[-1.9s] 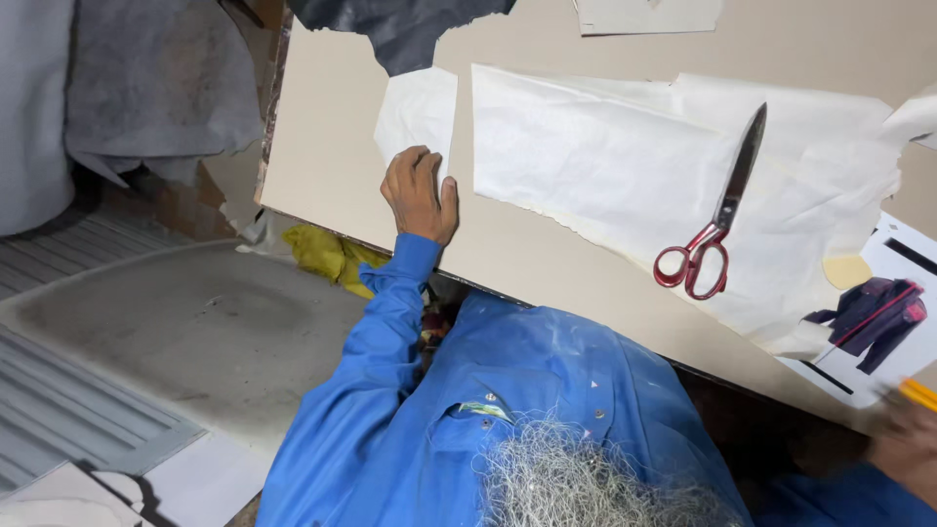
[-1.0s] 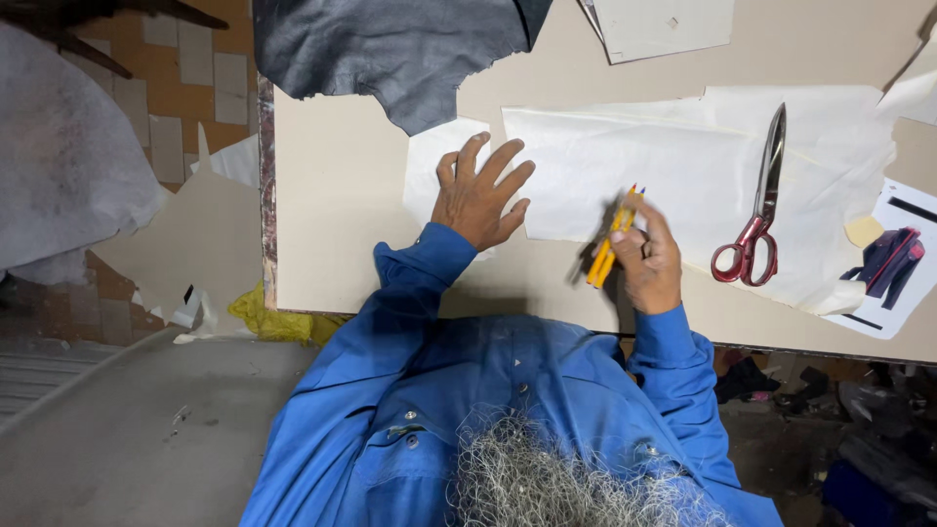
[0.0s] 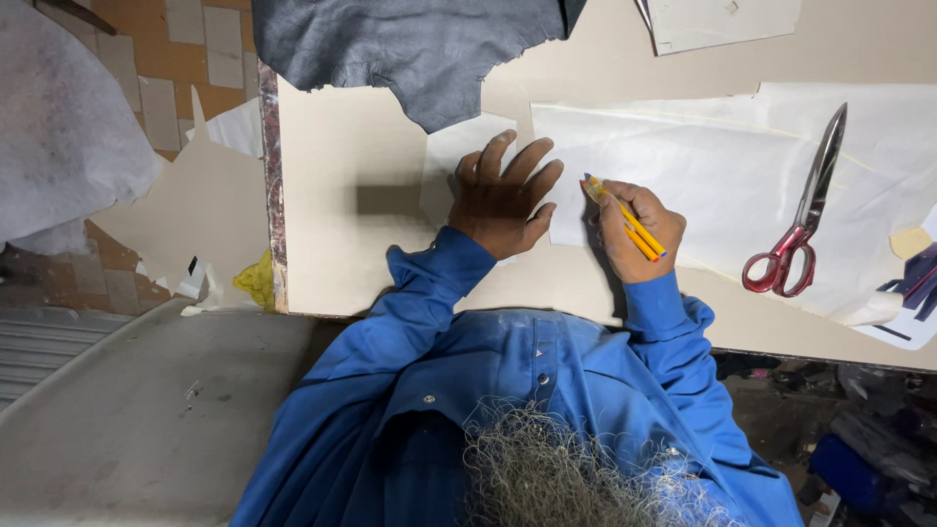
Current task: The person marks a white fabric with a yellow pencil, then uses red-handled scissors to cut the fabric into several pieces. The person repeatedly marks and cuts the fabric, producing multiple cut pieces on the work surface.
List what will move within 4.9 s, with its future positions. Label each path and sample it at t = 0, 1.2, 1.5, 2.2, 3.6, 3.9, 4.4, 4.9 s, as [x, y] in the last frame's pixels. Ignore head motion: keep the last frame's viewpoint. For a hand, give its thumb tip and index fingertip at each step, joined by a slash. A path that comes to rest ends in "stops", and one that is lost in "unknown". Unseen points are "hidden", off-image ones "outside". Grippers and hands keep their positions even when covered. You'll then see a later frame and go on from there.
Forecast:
yellow pencils taped together: [624, 217] [637, 215] [631, 225] [632, 219] outside outside outside outside
red-handled scissors: [805, 220] [805, 220] [805, 220] [805, 220] [805, 220] [805, 220] [782, 266] [794, 311]
long white fabric sheet: [739, 183] [739, 183] [739, 183] [739, 183] [739, 183] [739, 183] [739, 183] [755, 227]
left hand: [548, 210]/[558, 167] [548, 209]/[561, 167] [551, 209]/[562, 167] [548, 212]/[560, 169] [593, 253]/[608, 215] [614, 259]/[614, 232] [623, 239]/[579, 218] [820, 221]/[849, 168]
right hand: [607, 200]/[603, 191] [614, 198]/[611, 182] [609, 206]/[604, 190] [612, 206]/[611, 191] [878, 334]/[914, 330] outside [810, 349]/[822, 351] [820, 386]/[801, 388]

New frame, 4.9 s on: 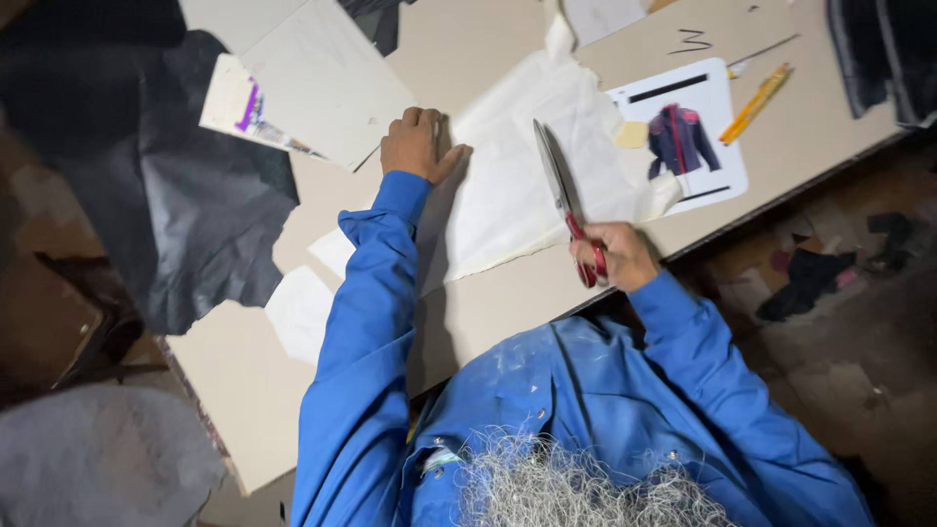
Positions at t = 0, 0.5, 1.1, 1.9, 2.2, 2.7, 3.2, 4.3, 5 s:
red-handled scissors: [567, 211] [617, 345] outside [615, 171] [633, 165] [605, 256] [584, 292] [551, 297] [544, 286]
long white fabric sheet: [498, 183] [424, 213] [425, 255] [477, 269] [485, 261] [418, 163] [402, 140] [438, 158] [438, 164]
left hand: [461, 156]/[435, 121] [419, 171]/[404, 135] [398, 215]/[404, 166] [465, 215]/[486, 159] [469, 213]/[468, 155] [343, 114]/[301, 107] [460, 299]/[464, 263] [459, 285]/[458, 274] [459, 290]/[458, 280]
right hand: [570, 250]/[575, 262] [597, 372]/[597, 371] [936, 177]/[874, 197] [608, 213]/[649, 203] [632, 211]/[661, 212] [611, 299]/[613, 304] [580, 325]/[592, 339] [535, 326]/[554, 347] [527, 309]/[539, 326]

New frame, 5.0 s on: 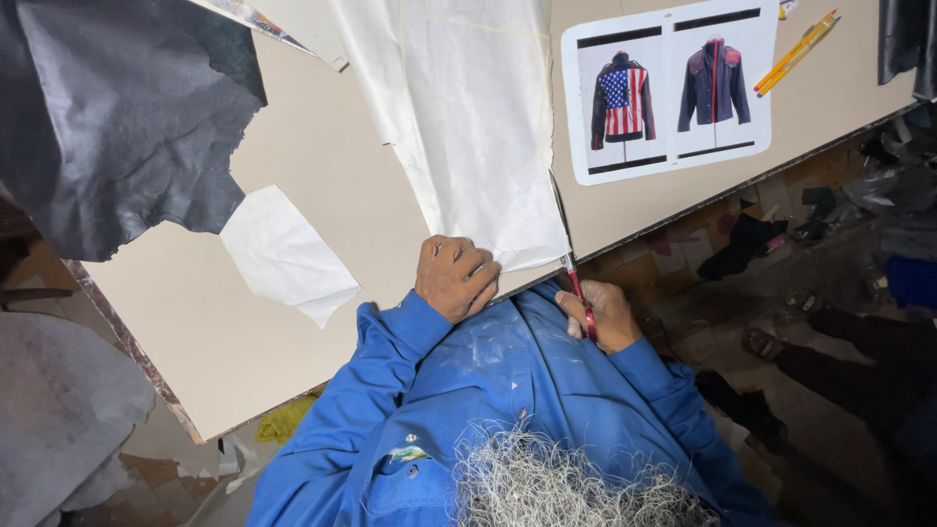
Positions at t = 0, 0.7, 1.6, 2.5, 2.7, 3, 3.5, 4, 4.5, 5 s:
red-handled scissors: [568, 263] [565, 242] [564, 176] [574, 164] [607, 217] [604, 307] [579, 309] [555, 296] [540, 288] [534, 286]
long white fabric sheet: [468, 110] [471, 126] [471, 130] [485, 126] [495, 108] [504, 124] [502, 123] [514, 129] [526, 134] [528, 139]
left hand: [492, 277]/[496, 266] [492, 290]/[496, 280] [496, 303]/[499, 294] [502, 282]/[505, 273] [508, 257]/[508, 239] [452, 251]/[456, 235] [478, 263]/[477, 243] [489, 254]/[495, 235] stops
right hand: [560, 296]/[570, 314] [552, 275]/[549, 285] [552, 243]/[544, 245] [571, 200]/[560, 201] [621, 253]/[607, 267] [643, 334]/[626, 345] [626, 332]/[601, 348] [579, 325]/[574, 338] [552, 330]/[566, 340] [539, 331]/[559, 342]

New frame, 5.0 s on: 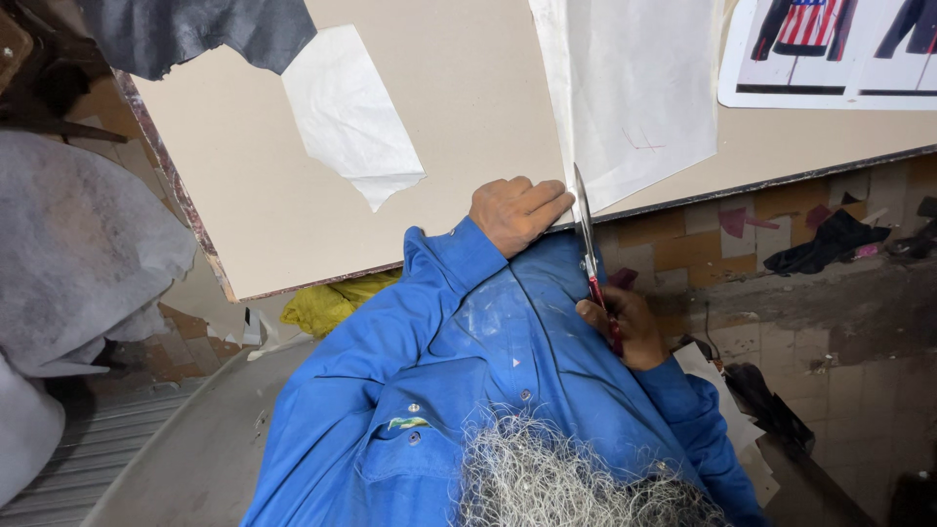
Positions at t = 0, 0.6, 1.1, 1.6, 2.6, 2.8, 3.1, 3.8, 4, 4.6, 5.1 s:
red-handled scissors: [590, 259] [584, 232] [588, 189] [575, 150] [832, 34] [871, 53] stops
long white fabric sheet: [637, 81] [632, 70] [638, 54] [640, 43] [601, 51] [581, 58] [580, 6] [579, 13] [573, 19] [579, 20] [584, 14]
left hand: [547, 208]/[568, 196] [555, 223]/[564, 209] [554, 230]/[562, 217] [545, 235]/[552, 223] [565, 229]/[577, 197] [545, 208]/[552, 189] [544, 132]/[535, 131] [553, 107]/[528, 114] [547, 117]/[522, 96] [558, 111]/[515, 67] [563, 111]/[527, 78]
right hand: [579, 307]/[596, 322] [576, 272]/[581, 293] [585, 225]/[586, 255] [571, 185]/[566, 221] [793, 112]/[819, 123] [748, 161]/[762, 103] [657, 142]/[702, 74] [661, 130]/[678, 94] [655, 132]/[670, 97] [658, 139]/[652, 90] [616, 150]/[628, 88]

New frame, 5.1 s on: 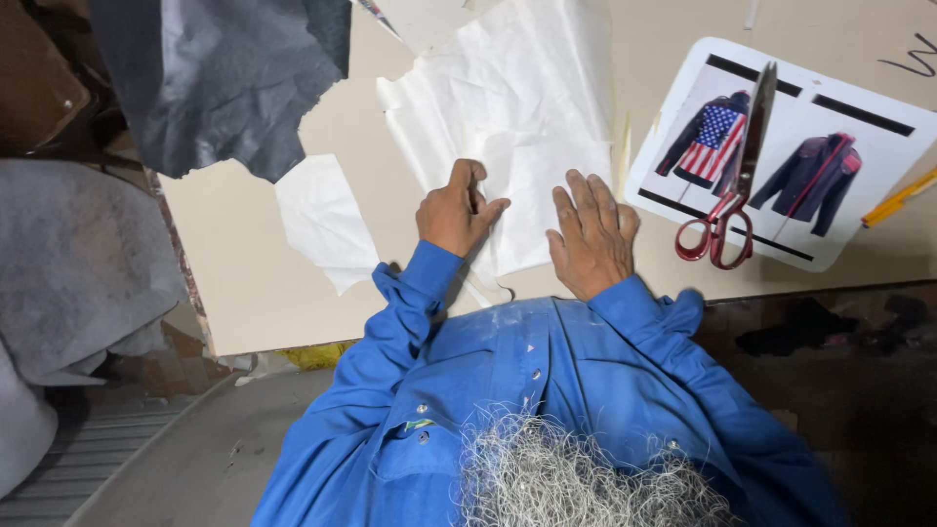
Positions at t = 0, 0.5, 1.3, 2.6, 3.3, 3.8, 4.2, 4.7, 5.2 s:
long white fabric sheet: [520, 132] [519, 126] [517, 130] [518, 119] [524, 112] [514, 126] [504, 129] [453, 146] [414, 160]
left hand: [506, 202]/[476, 175] [509, 208]/[486, 180] [510, 207]/[490, 150] [537, 259]/[534, 157] [534, 258]/[538, 144] [491, 266]/[524, 151] [479, 286]/[515, 179] [437, 277]/[471, 254] [416, 249]/[415, 220]
right hand: [551, 237]/[557, 190] [555, 245]/[561, 191] [558, 245]/[565, 191] [561, 230]/[566, 172] [542, 228]/[554, 170] [553, 244]/[561, 185] [576, 296]/[597, 241] [515, 284]/[505, 256] [504, 203]/[508, 179]

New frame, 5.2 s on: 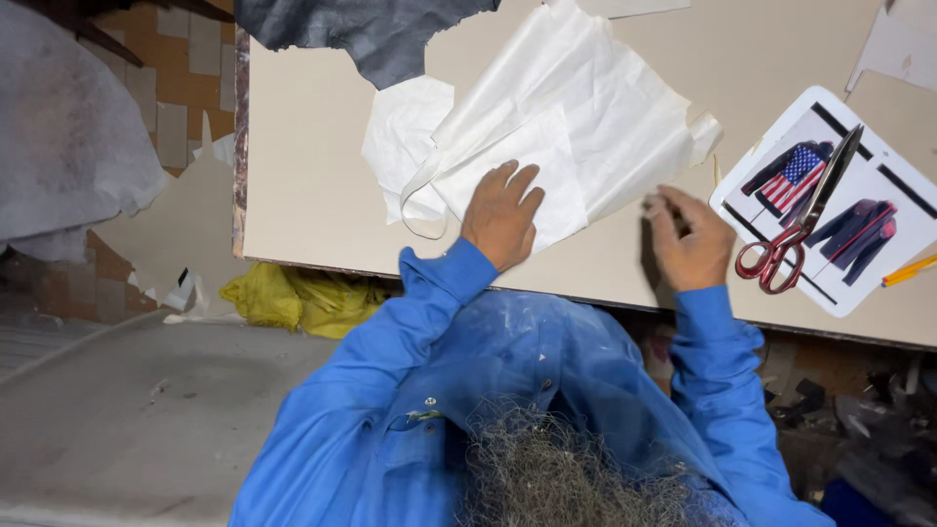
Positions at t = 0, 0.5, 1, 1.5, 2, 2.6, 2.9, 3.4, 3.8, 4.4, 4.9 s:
red-handled scissors: [801, 227] [801, 227] [773, 211] [778, 211] [781, 208] [664, 301] [598, 290] [604, 273] [605, 273] [604, 266] [597, 244]
long white fabric sheet: [556, 132] [542, 109] [561, 111] [561, 111] [561, 111] [575, 109] [584, 111] [569, 110] stops
left hand: [525, 219]/[536, 190] [539, 209]/[537, 152] [553, 228]/[547, 156] [542, 213]/[552, 160] [521, 196]/[544, 158] [505, 176]/[527, 153] [510, 172]/[532, 150] [501, 168]/[523, 141] [503, 167]/[527, 145] [502, 168]/[522, 140] [501, 170]/[525, 150]
right hand: [653, 202]/[662, 181] [657, 136]/[683, 91] [759, 240]/[785, 236] [734, 242]/[764, 245] [739, 232]/[768, 242] [691, 332]/[668, 346] [620, 314]/[607, 331] [593, 288]/[595, 305] [592, 291]/[596, 312] [592, 284]/[595, 303] [586, 259]/[587, 276]

